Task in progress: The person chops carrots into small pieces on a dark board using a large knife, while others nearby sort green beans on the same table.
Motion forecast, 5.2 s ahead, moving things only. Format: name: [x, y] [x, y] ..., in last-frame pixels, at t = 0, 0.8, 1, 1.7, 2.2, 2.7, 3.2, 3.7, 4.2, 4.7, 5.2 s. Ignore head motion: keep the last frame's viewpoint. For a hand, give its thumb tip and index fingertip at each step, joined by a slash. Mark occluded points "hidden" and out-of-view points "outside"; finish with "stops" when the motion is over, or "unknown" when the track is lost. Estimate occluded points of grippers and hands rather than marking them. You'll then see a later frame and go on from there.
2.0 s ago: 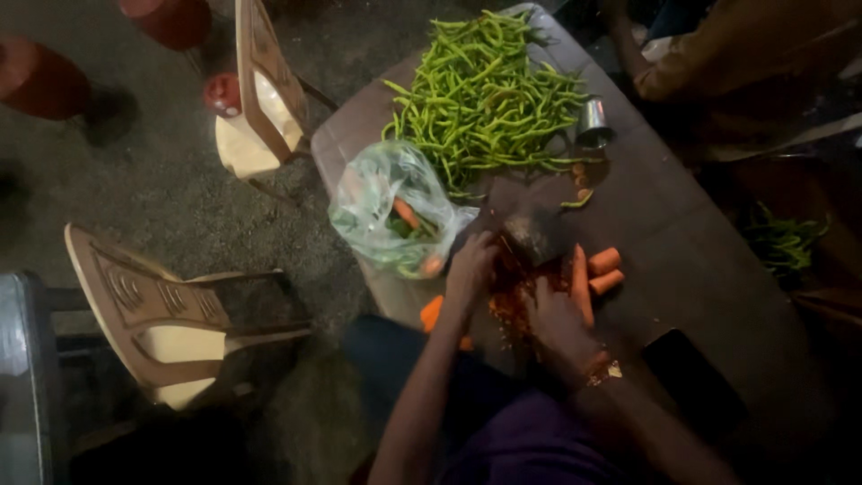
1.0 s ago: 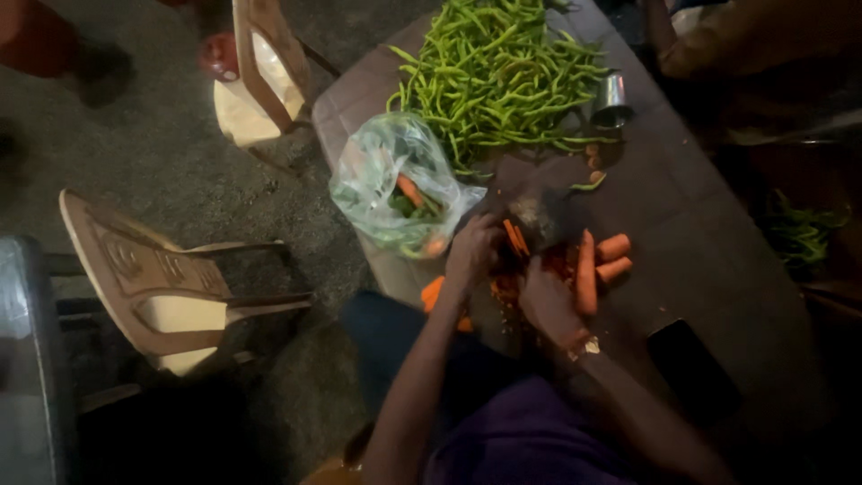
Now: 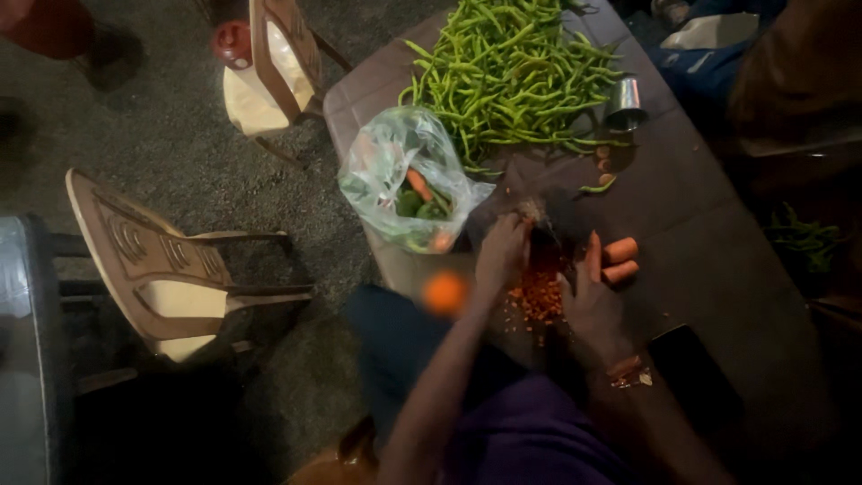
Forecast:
large kitchen knife: [554, 238] [545, 248] [536, 249] [540, 251] [532, 248] [528, 238] [528, 243] [527, 243] [526, 247] [522, 244] [550, 212]
left hand: [530, 231]/[527, 229] [519, 252]/[529, 239] [517, 251]/[524, 242] [512, 258]/[517, 250] [509, 255]/[516, 247] [508, 254]/[518, 246] [509, 254]/[520, 247] [508, 252]/[516, 246] [507, 254]/[513, 248] [505, 250]/[510, 246] [522, 253]/[540, 223]
right hand: [559, 278]/[592, 240] [552, 293]/[569, 287] [543, 298]/[556, 273] [553, 285]/[569, 269] [535, 291]/[556, 274] [532, 282]/[550, 257] [534, 286]/[552, 264] [537, 291]/[549, 277] [534, 296]/[549, 279] [526, 289]/[543, 272] [565, 277]/[587, 245]

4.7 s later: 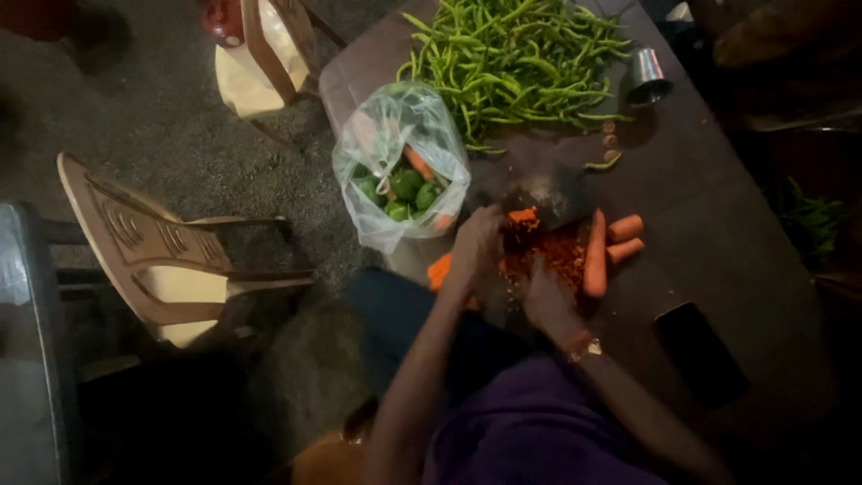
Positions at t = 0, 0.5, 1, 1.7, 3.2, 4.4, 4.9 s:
large kitchen knife: [516, 229] [542, 194] [545, 235] hidden [565, 212] [540, 204] [538, 208]
thick carrot chunk: [624, 229] [624, 229] [624, 229] [618, 223] [527, 208] stops
left hand: [498, 235]/[504, 231] [516, 237]/[533, 207] [499, 240]/[507, 227] [517, 252]/[526, 239] [531, 220]/[520, 205] [521, 212]/[526, 207] [515, 218]/[528, 207]
right hand: [520, 274]/[537, 256] [559, 260]/[579, 227] [555, 291]/[568, 288] [602, 229]/[628, 221] [558, 277]/[565, 263] [548, 255]/[563, 240] [543, 252]/[557, 237]

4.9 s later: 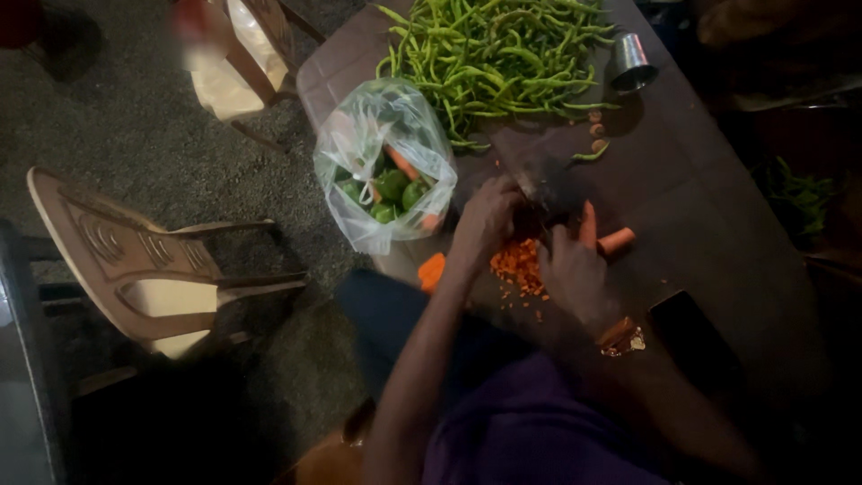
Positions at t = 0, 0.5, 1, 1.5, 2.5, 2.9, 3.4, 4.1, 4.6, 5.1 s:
large kitchen knife: [532, 202] [528, 202] [521, 194] [529, 206] [520, 202] [527, 204] [529, 211] [518, 208] [533, 205] [533, 103]
thick carrot chunk: [517, 199] [517, 196] [517, 198] [518, 205] [519, 202] [517, 202] [516, 203] [515, 204] [501, 207] [500, 212]
flat carrot slice: hidden hidden hidden hidden [537, 189] [537, 189] [537, 189] [537, 189] [537, 189] [521, 181]
left hand: [509, 214]/[521, 202] [510, 206]/[515, 203] [511, 206]/[515, 208] [514, 207]/[521, 209] [514, 208]/[517, 209] [513, 208]/[516, 210] [510, 209]/[517, 211] [509, 212]/[510, 208] [487, 223]/[483, 219] [485, 220]/[484, 210]
right hand: [539, 247]/[553, 231] [533, 240]/[552, 223] [530, 242]/[546, 217] [541, 253]/[555, 241] [533, 250]/[536, 221] [546, 259]/[560, 230] [538, 256]/[552, 244] [525, 250]/[536, 240] [535, 243]/[556, 209] [513, 190]/[538, 168]

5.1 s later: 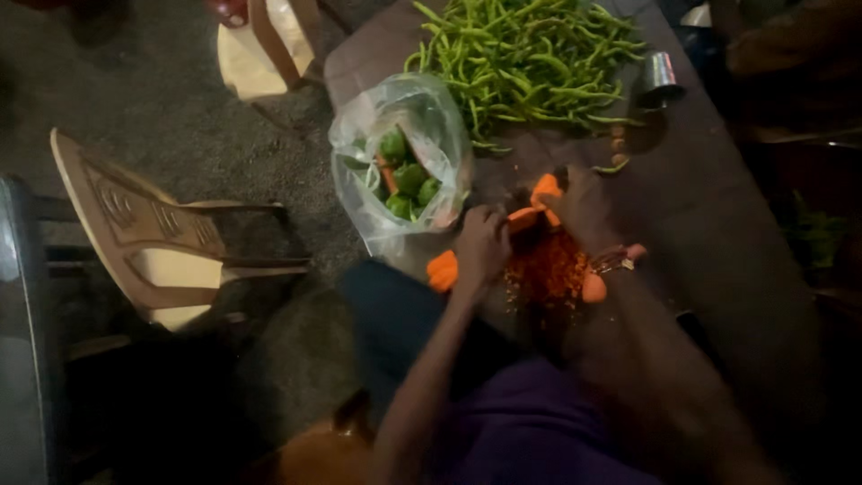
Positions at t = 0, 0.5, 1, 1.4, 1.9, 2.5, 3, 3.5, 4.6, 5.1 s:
large kitchen knife: [563, 115] [564, 99] [520, 127] [566, 146] [584, 153] [565, 156] [563, 199] [545, 225] [534, 223] [531, 220]
thick carrot chunk: [521, 217] [523, 215] [482, 237] [447, 267] stops
rounded carrot slice: [552, 214] [552, 214] [552, 214] [552, 214] [528, 217] [520, 209] [541, 216] [530, 223] stops
flat carrot slice: [545, 189] [544, 191] [546, 202] [548, 212] [555, 215] [548, 208] hidden hidden hidden hidden
left hand: [506, 223]/[506, 213] [505, 222]/[502, 206] [487, 241]/[482, 227] [436, 264]/[435, 246] [528, 237]/[521, 202] [525, 226]/[513, 196] [526, 231]/[541, 214] [532, 225]/[531, 217] [523, 229]/[531, 234] [518, 224]/[527, 227]
right hand: [535, 197]/[562, 178] [544, 186]/[558, 173] [501, 227]/[508, 210] [533, 236]/[542, 225] [550, 225]/[576, 210] [542, 206]/[560, 208] [568, 258]/[586, 236] [549, 265]/[570, 236] [541, 263]/[557, 254] [534, 259]/[551, 252]

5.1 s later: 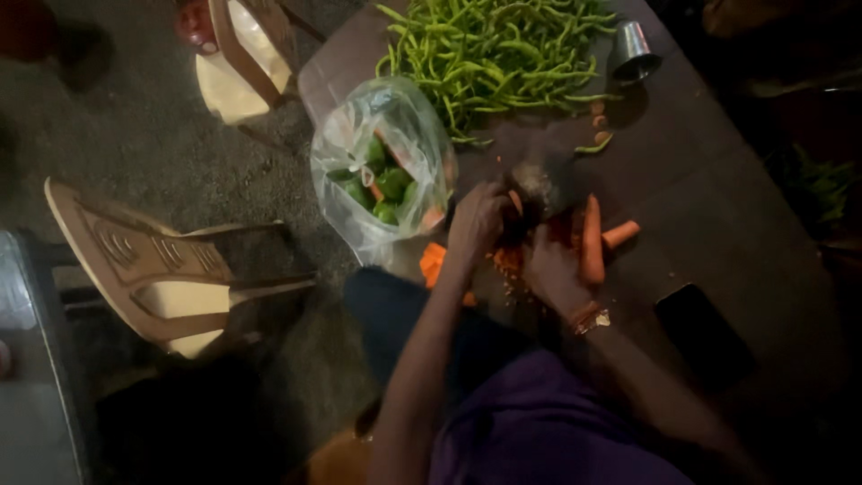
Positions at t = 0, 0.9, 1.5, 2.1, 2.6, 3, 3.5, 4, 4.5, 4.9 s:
large kitchen knife: [516, 203] [520, 202] [531, 195] [551, 206] [551, 204] [542, 198] [536, 196] [534, 196] [533, 208] [529, 203]
left hand: [500, 211]/[510, 212] [498, 203]/[504, 200] [503, 212]/[518, 194] [519, 208]/[525, 199] [515, 204]/[524, 198] [517, 206]/[529, 198] [511, 216]/[526, 204] [509, 211]/[524, 202] [508, 214]/[516, 207] [507, 210]/[514, 208]
right hand: [523, 244]/[540, 234] [532, 249]/[547, 214] [541, 234]/[557, 200] [553, 250]/[573, 227] [552, 247]/[568, 222] [554, 235]/[561, 209] [547, 237]/[560, 229] [549, 244]/[560, 229] stops

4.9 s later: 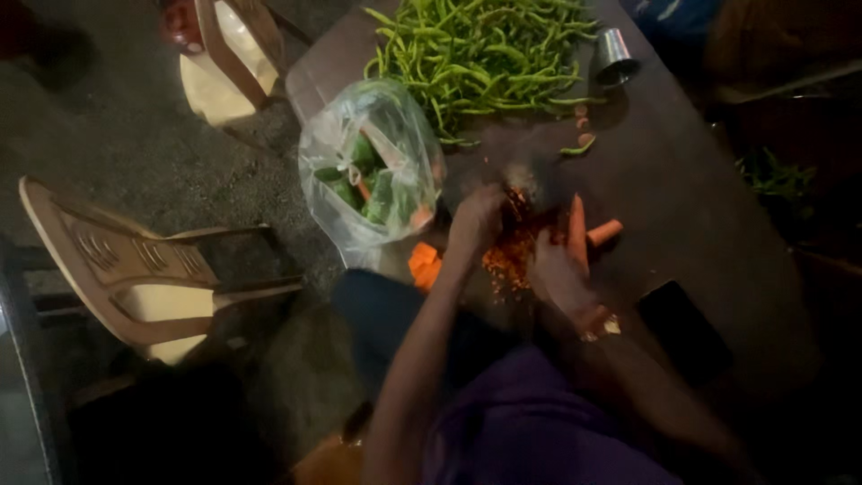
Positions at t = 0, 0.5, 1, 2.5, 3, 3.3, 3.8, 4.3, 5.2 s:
large kitchen knife: [516, 203] [506, 196] [509, 198] [533, 206] [558, 187] [567, 193] [574, 185] [568, 197] [546, 211]
left hand: [495, 210]/[502, 208] [487, 207]/[493, 200] [487, 209]/[492, 207] [491, 190]/[488, 166] [501, 237]/[489, 196] [520, 266]/[519, 213] [525, 269]/[539, 224] [526, 235]/[531, 218] [486, 199]/[481, 183]
right hand: [536, 247]/[544, 230] [518, 244]/[527, 219] [518, 243]/[538, 216] [560, 269]/[571, 257] [569, 255]/[581, 243] [572, 256]/[583, 246] [577, 250]/[590, 234] [571, 257]/[578, 247] [555, 279]/[561, 293]

